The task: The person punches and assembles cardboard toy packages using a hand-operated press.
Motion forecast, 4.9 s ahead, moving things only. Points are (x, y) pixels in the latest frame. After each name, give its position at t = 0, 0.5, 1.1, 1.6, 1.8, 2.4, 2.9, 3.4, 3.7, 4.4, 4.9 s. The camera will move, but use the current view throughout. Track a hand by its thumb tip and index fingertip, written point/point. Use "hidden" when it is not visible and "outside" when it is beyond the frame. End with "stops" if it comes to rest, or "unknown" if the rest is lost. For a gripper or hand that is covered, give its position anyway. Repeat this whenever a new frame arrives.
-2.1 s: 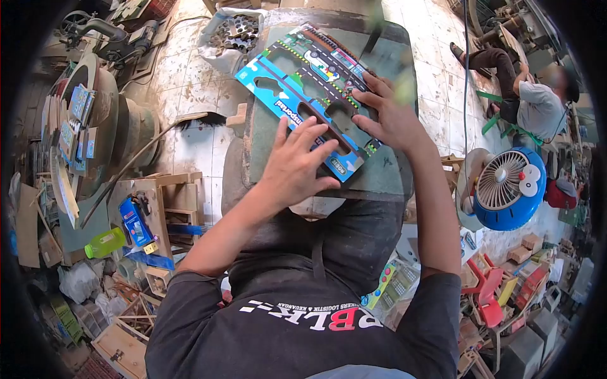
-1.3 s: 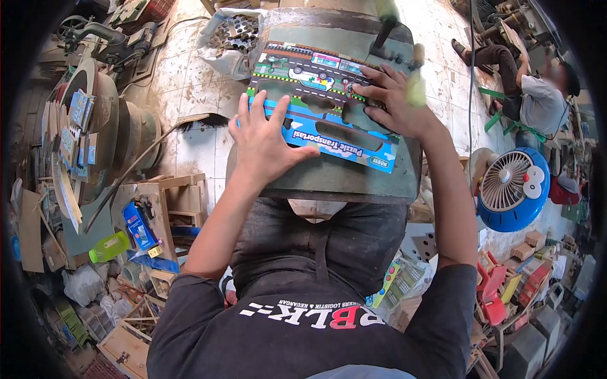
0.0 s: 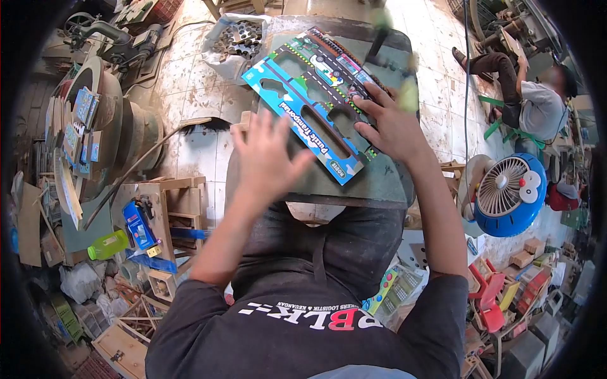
colorful transport puzzle board: (318, 98) (328, 96) (337, 92) (340, 93) (342, 94) (349, 100) (357, 101) (359, 100) (350, 93) (348, 90) (338, 89)
left hand: (309, 160)/(281, 114) (312, 172)/(300, 119) (299, 159)/(297, 106) (319, 160)/(307, 108) (357, 176)/(329, 122) (314, 164)/(319, 105) (288, 142)/(321, 95) (284, 136)/(321, 91) (312, 155)/(316, 102) (326, 156)/(320, 103) (336, 171)/(323, 112)
right hand: (359, 125)/(356, 99) (347, 128)/(358, 103) (352, 128)/(359, 106) (348, 129)/(356, 110) (349, 129)/(357, 109) (357, 140)/(356, 112) (346, 151)/(351, 110) (344, 148)/(353, 108) (363, 144)/(355, 104) (369, 134)/(354, 102) (363, 150)/(356, 104)

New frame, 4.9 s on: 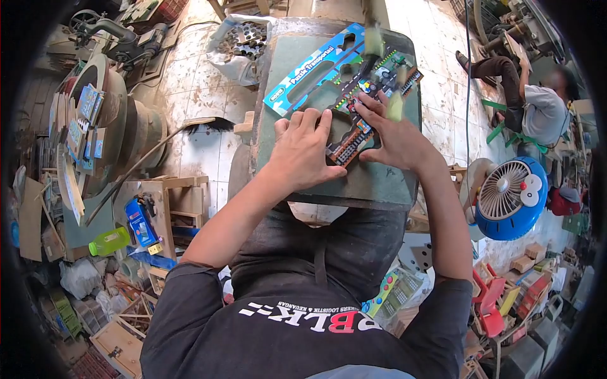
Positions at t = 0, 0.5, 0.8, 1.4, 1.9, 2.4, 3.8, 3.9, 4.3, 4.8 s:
colorful transport puzzle board: (341, 91) (333, 87) (331, 86) (350, 90) (367, 98) (358, 90) (353, 85) (353, 84) (353, 84) (359, 84)
left hand: (338, 172)/(326, 113) (367, 165)/(334, 116) (372, 161)/(334, 113) (326, 159)/(326, 102) (295, 131)/(328, 88) (314, 145)/(325, 95) (321, 147)/(324, 97) (321, 147)/(323, 96) (331, 147)/(323, 114) (331, 139)/(320, 116)
right hand: (366, 152)/(359, 106) (375, 145)/(355, 97) (375, 142)/(357, 98) (370, 141)/(360, 104) (357, 144)/(358, 109) (369, 136)/(358, 104) (371, 128)/(354, 99) (372, 129)/(354, 98) (371, 130)/(355, 96) (374, 130)/(367, 96)

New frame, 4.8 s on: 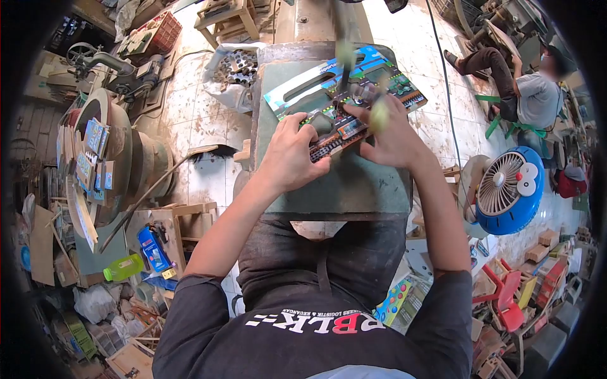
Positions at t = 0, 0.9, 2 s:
colorful transport puzzle board: (343, 102) (342, 99) (340, 129)
left hand: (323, 159)/(311, 138) (315, 159)/(301, 139) outside/(414, 356)
right hand: (363, 144)/(353, 114) (352, 137)/(348, 118) (365, 192)/(363, 168)

